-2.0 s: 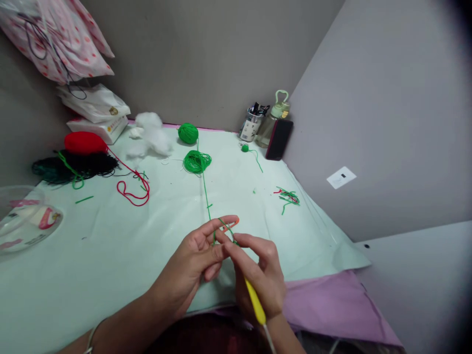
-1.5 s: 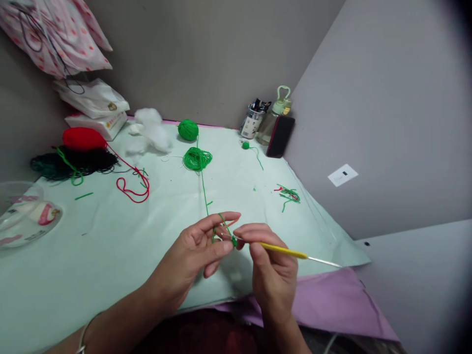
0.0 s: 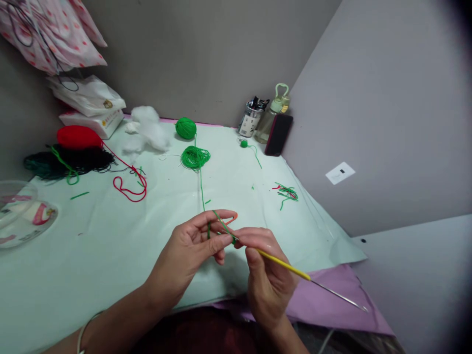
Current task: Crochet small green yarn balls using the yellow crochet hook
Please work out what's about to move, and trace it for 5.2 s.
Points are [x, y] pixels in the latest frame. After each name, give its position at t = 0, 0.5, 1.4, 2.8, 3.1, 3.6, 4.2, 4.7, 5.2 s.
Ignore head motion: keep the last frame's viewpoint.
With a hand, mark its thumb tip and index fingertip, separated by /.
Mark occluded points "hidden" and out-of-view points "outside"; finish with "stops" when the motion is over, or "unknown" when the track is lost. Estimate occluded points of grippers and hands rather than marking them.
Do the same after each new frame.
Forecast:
yellow crochet hook: [282, 264] [296, 253] [296, 261] [295, 266] [284, 259] [277, 278] [282, 234] [291, 239] [293, 240]
small green crochet piece: [235, 240] [228, 232] [231, 236] [231, 237] [235, 240] [234, 243] [232, 244] [235, 242] [236, 242]
left hand: [237, 233]/[236, 216] [235, 228]/[238, 219] [235, 231]/[239, 218] [235, 232]/[240, 219] [240, 239]/[242, 221] [235, 235]/[242, 223] [236, 235]/[239, 218] [235, 233]/[240, 216] [228, 227]/[235, 215]
right hand: [248, 245]/[237, 243] [264, 239]/[253, 235] [260, 245]/[247, 238] [258, 249]/[246, 242] [251, 242]/[239, 239] [246, 250]/[235, 240] [263, 233]/[250, 236] [267, 237]/[254, 236] [269, 235]/[256, 236]

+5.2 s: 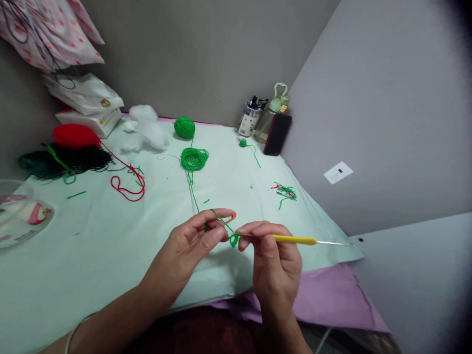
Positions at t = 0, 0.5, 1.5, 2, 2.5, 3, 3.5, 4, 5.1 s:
yellow crochet hook: [291, 239] [286, 241] [245, 286] [282, 239] [286, 269] [251, 286] [282, 237] [287, 269] [279, 250]
small green crochet piece: [234, 241] [229, 240] [223, 233] [228, 240] stops
right hand: [266, 234]/[253, 235] [261, 238]/[249, 239] [233, 247]/[219, 239] [252, 234]/[241, 235] [250, 248]/[238, 240] [231, 249]/[223, 237] [255, 234]/[243, 235] [249, 247]/[238, 238] [248, 237]/[239, 235]

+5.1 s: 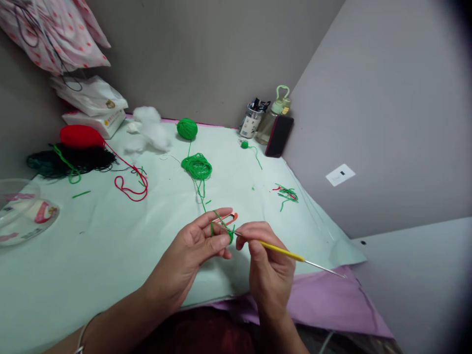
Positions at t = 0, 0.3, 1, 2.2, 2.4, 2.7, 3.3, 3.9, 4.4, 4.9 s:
yellow crochet hook: [282, 252] [282, 249] [285, 251] [278, 291] [251, 290] [285, 245] [285, 238] [279, 257] [284, 245] [274, 282]
left hand: [236, 230]/[234, 211] [235, 233]/[236, 217] [236, 235]/[232, 208] [240, 235]/[230, 211] [239, 235]/[229, 208] [229, 227]/[232, 210] [233, 231]/[236, 212] [239, 238]/[239, 218] [233, 230]/[236, 217] [235, 235]/[234, 212]
right hand: [251, 238]/[242, 236] [255, 240]/[245, 238] [257, 241]/[244, 240] [243, 255]/[235, 246] [235, 250]/[226, 237] [262, 236]/[253, 236] [261, 237]/[248, 238] [247, 242]/[235, 238] [258, 239]/[247, 239] [242, 252]/[230, 243]

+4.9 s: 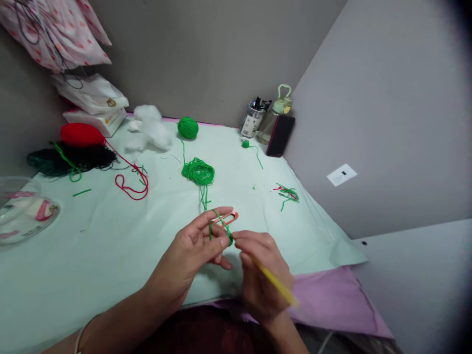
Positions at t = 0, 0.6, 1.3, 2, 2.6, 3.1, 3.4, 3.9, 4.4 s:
yellow crochet hook: [274, 281] [270, 273] [284, 241] [281, 255] [278, 249] [283, 231] [278, 245] [285, 247] [286, 258]
left hand: [235, 235]/[234, 211] [239, 235]/[238, 215] [231, 229]/[236, 215] [239, 234]/[239, 215] [236, 231]/[237, 213] [234, 233]/[239, 220] [239, 236]/[239, 220] [237, 237]/[239, 214] [230, 234]/[234, 215]
right hand: [242, 251]/[231, 242] [238, 246]/[230, 237] [260, 237]/[247, 240] [245, 240]/[235, 235] [247, 234]/[237, 234] [266, 227]/[254, 232] [251, 235]/[241, 234] [256, 239]/[245, 239] [254, 248]/[240, 243]

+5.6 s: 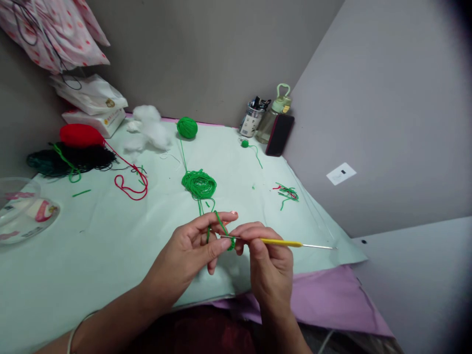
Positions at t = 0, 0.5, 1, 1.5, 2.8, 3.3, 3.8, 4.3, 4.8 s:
yellow crochet hook: [280, 243] [285, 272] [282, 243] [284, 267] [281, 242] [245, 294] [276, 257] [277, 244] [281, 237]
left hand: [237, 237]/[237, 217] [233, 232]/[230, 211] [237, 236]/[237, 215] [234, 235]/[233, 213] [236, 237]/[240, 220] [233, 233]/[235, 214] [238, 237]/[237, 217] [237, 236]/[237, 220] [232, 231]/[230, 215]
right hand: [252, 237]/[241, 238] [247, 250]/[236, 242] [258, 237]/[246, 240] [248, 252]/[236, 243] [255, 234]/[243, 237] [229, 255]/[220, 242] [243, 242]/[232, 237] [252, 235]/[240, 234] [261, 234]/[248, 235]

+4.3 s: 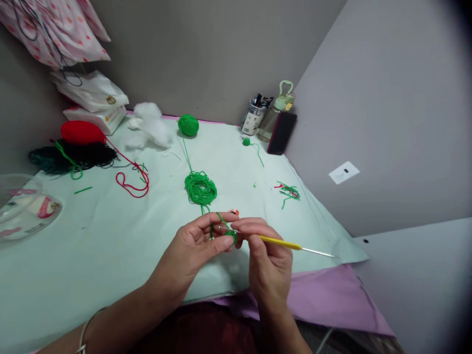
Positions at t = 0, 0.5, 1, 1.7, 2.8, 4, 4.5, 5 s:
yellow crochet hook: [279, 243] [282, 236] [289, 253] [280, 291] [281, 241] [159, 240] hidden hidden
small green crochet piece: [232, 237] [230, 234] [229, 235] [226, 235] [231, 240] [87, 243] hidden hidden
loose bundle of green yarn: [201, 188] [201, 188] [201, 188] [201, 188] [201, 188] [202, 181] [192, 163] [175, 132]
left hand: [239, 234]/[239, 218] [233, 229]/[231, 213] [232, 232]/[232, 214] [229, 237]/[230, 219] [243, 242]/[242, 212] [83, 229]/[99, 223] unknown
right hand: [253, 233]/[241, 232] [262, 232]/[249, 234] [260, 242]/[247, 244] [242, 257]/[227, 248] [260, 237]/[248, 239] [201, 179]/[199, 174] unknown

